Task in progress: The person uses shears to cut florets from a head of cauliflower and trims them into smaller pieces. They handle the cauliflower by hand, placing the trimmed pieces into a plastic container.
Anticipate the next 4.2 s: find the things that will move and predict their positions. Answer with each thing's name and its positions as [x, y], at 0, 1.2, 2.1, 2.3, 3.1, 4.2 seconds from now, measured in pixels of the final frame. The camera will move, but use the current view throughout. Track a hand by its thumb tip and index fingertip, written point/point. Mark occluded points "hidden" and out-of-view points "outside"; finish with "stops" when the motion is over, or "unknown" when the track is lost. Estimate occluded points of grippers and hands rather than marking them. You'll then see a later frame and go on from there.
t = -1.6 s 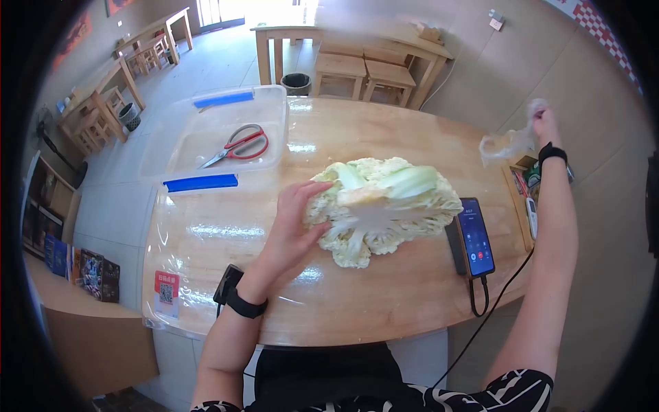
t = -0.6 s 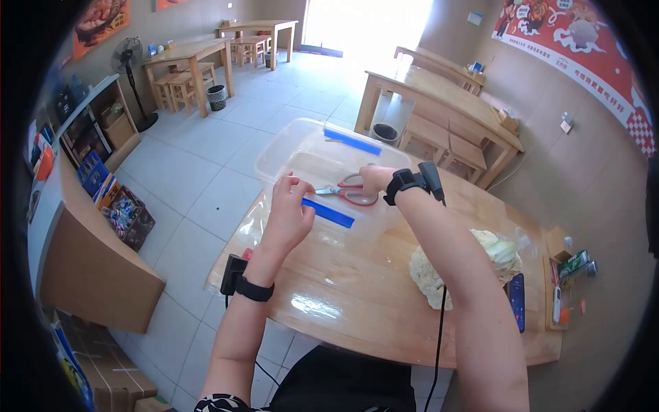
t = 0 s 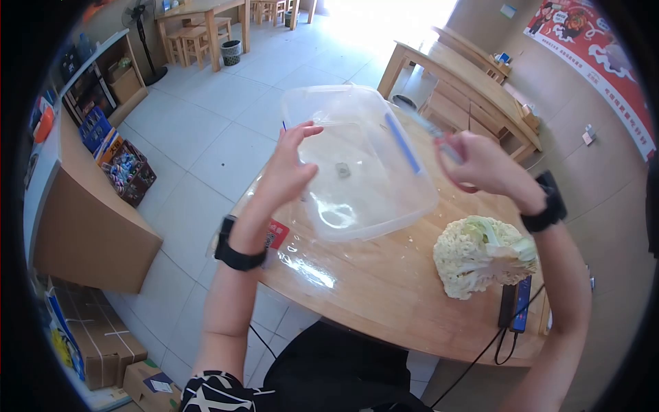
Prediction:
red-handled shears: [441, 142] [527, 333] [496, 337] [488, 332] [484, 301] [497, 255]
clear plastic container with blue latches: [355, 165] [311, 148] [328, 152] stops
cauliflower head: [482, 255] [482, 255] [482, 255] [482, 255] [488, 255] [492, 214]
left hand: [306, 163]/[312, 126] [391, 139]/[382, 140] [467, 201]/[464, 194] [469, 198]/[458, 183] [465, 268]/[465, 226] [468, 228]/[463, 200]
right hand: [451, 168]/[455, 157] [515, 351]/[510, 345] [483, 350]/[482, 347] [478, 346]/[474, 344] [486, 304]/[471, 320] [491, 253]/[492, 272]

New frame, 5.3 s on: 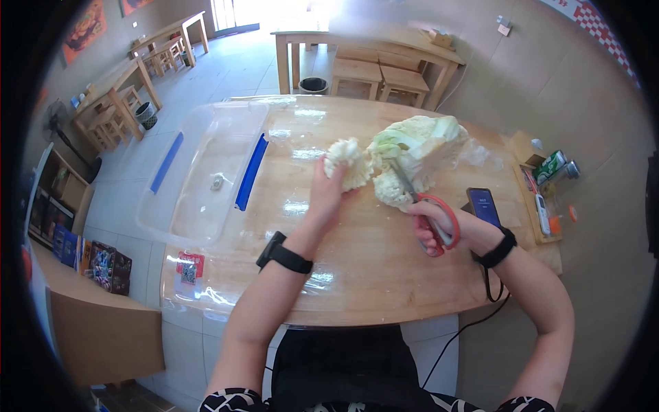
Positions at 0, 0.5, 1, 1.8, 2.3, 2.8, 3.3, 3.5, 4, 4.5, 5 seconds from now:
red-handled shears: [417, 202] [390, 220] [397, 220] [397, 222] [397, 226] [393, 233] [385, 242] [383, 241] [380, 246] [403, 227] [401, 206]
large cauliflower chunk: [348, 164] [333, 210] [333, 210] [333, 210] [333, 210] [319, 199] [319, 198] [319, 200] [320, 205] [327, 204] [365, 221]
left hand: [354, 167]/[340, 153] [327, 226]/[333, 181] [305, 199]/[307, 195] [303, 207]/[294, 201] [304, 205]/[305, 185] [319, 201]/[312, 180] [324, 205]/[306, 185] [327, 207]/[306, 189] [331, 211]/[305, 194] [326, 222]/[309, 181] [356, 236]/[339, 189]
right hand: [407, 210]/[423, 228] [381, 231]/[385, 244] [385, 233]/[386, 242] [384, 237]/[386, 241] [384, 242]/[385, 240] [382, 251]/[393, 239] [380, 256]/[396, 240] [377, 253]/[394, 240] [371, 257]/[389, 249] [388, 242]/[404, 232] [377, 246]/[381, 213]

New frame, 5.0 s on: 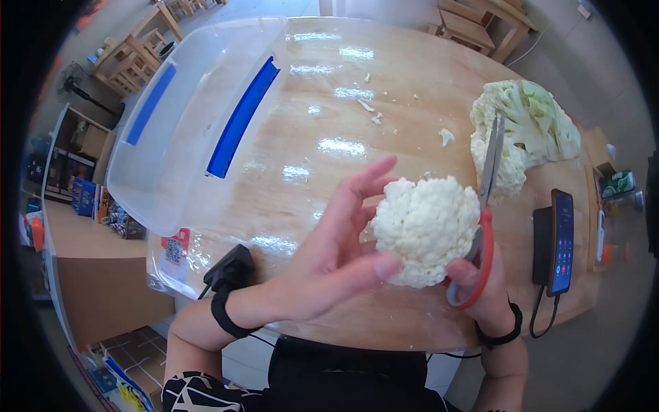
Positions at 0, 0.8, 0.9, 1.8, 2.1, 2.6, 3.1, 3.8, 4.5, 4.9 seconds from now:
red-handled shears: [484, 208] [507, 220] [509, 224] [535, 232] [535, 261] [501, 266] [523, 306] [613, 255] [638, 126] [527, 336]
clear plastic container with blue latches: [196, 122] [193, 117] [195, 119] [221, 150] stops
large cauliflower chunk: [425, 230] [477, 232] [478, 233] [433, 224] [420, 165] [429, 181] [419, 165] [441, 219] [425, 174] [435, 192]
small cauliflower floret: hidden hidden hidden hidden hidden hidden hidden [549, 230] [180, 146] [180, 146]
left hand: [408, 276]/[390, 163] [250, 182]/[248, 124] [250, 196]/[258, 139] [407, 252]/[412, 211] [421, 199]/[437, 166] [419, 206]/[394, 130] [409, 195]/[390, 131] [436, 255]/[427, 180] [415, 201]/[408, 154] [421, 233]/[410, 144]
right hand: [435, 272]/[447, 207] [526, 237]/[475, 217] [529, 236]/[474, 218] [519, 243]/[511, 232] [515, 298]/[533, 268] [486, 300]/[506, 274] [504, 329]/[524, 314] [579, 276]/[580, 246] [571, 237]/[536, 165] [502, 348]/[536, 334]

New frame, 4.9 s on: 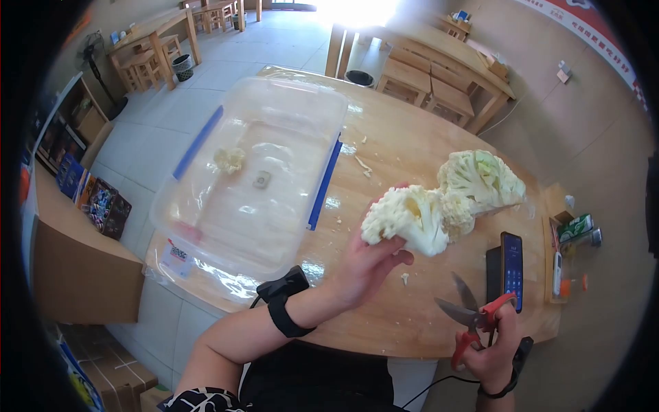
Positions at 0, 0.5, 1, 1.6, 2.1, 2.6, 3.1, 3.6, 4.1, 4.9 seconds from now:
red-handled shears: [479, 320] [465, 287] [459, 289] [502, 236] [469, 237] [450, 306] [442, 309] [448, 307] [446, 301] [443, 300]
large cauliflower chunk: [408, 218] [407, 217] [409, 221] [396, 216] [360, 192] stops
long-stemmed cauliflower floret: hidden hidden hidden [473, 224] [428, 237] [419, 221] [424, 232] stops
left hand: [400, 237]/[395, 189] [411, 238]/[401, 200] [408, 235]/[400, 200] [403, 239]/[410, 191] [430, 265]/[435, 223] [415, 244]/[401, 190] [423, 261]/[415, 207] [409, 243]/[409, 202] [421, 244]/[415, 205] [420, 251]/[417, 217]
right hand: [461, 333]/[485, 316] [461, 310]/[478, 295] [457, 311]/[473, 296] [462, 244]/[478, 222] [440, 259]/[439, 246] [434, 328]/[450, 310] [421, 335]/[431, 312] [429, 331]/[443, 310] [426, 327]/[442, 305] [427, 321]/[438, 307]

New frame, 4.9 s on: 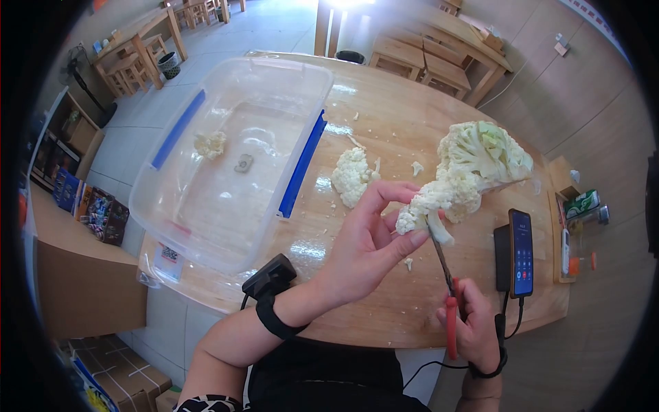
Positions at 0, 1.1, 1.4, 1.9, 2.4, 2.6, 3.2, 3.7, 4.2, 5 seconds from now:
red-handled shears: [451, 288] [472, 256] [463, 236] [496, 233] [512, 233] [509, 227] [485, 237] [482, 283] [479, 281] [477, 289]
large cauliflower chunk: [353, 175] [353, 175] [364, 166] [447, 254] [459, 247] [470, 249] [444, 232] [433, 203] [435, 209] [424, 201]
long-stemmed cauliflower floret: [427, 208] [238, 173] stops
left hand: [422, 237]/[417, 198] [410, 248]/[407, 183] [365, 187]/[348, 144] [444, 285]/[465, 189] [457, 290]/[460, 179] [448, 281]/[461, 183] [448, 261]/[453, 180] [452, 239]/[425, 156] [440, 238]/[434, 171] [429, 235]/[415, 141]
right hand: [434, 312]/[446, 296] [450, 285]/[458, 277] [448, 259]/[452, 251] [456, 268]/[473, 242] [479, 264]/[487, 245] [501, 255]/[481, 220] [486, 252]/[452, 250] [468, 308]/[491, 289] [477, 298]/[491, 288] [457, 313]/[480, 295]

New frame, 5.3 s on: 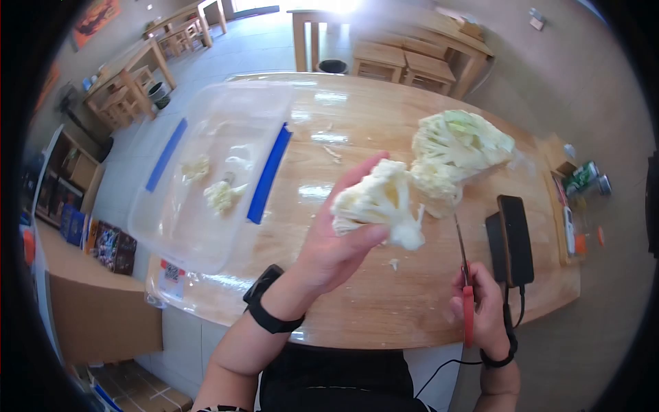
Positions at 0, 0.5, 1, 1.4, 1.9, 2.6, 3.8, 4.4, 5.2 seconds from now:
red-handled shears: [467, 283] [455, 238] [467, 296] [452, 299] [442, 292] [470, 241] [455, 287] [449, 285] [454, 279]
large cauliflower chunk: [379, 204] [403, 239] [403, 234] [408, 237] [403, 220] [411, 239] [319, 181] stops
branched cauliflower floret: hidden hidden hidden hidden hidden hidden [411, 216] [397, 209] [403, 219]
left hand: [384, 237]/[377, 159] [424, 265]/[418, 208] [409, 261]/[406, 192] [403, 268]/[420, 201] [400, 249]/[405, 189] [405, 263]/[420, 201] [414, 247]/[399, 194] [407, 237]/[393, 194] [407, 249]/[397, 209]
right hand: [440, 302]/[451, 277] [436, 259]/[443, 237] [452, 321]/[471, 301] [441, 329]/[454, 302] [428, 312]/[438, 296] [419, 270]/[445, 232] [435, 321]/[454, 290] [433, 307]/[447, 291] [443, 303]/[459, 285]

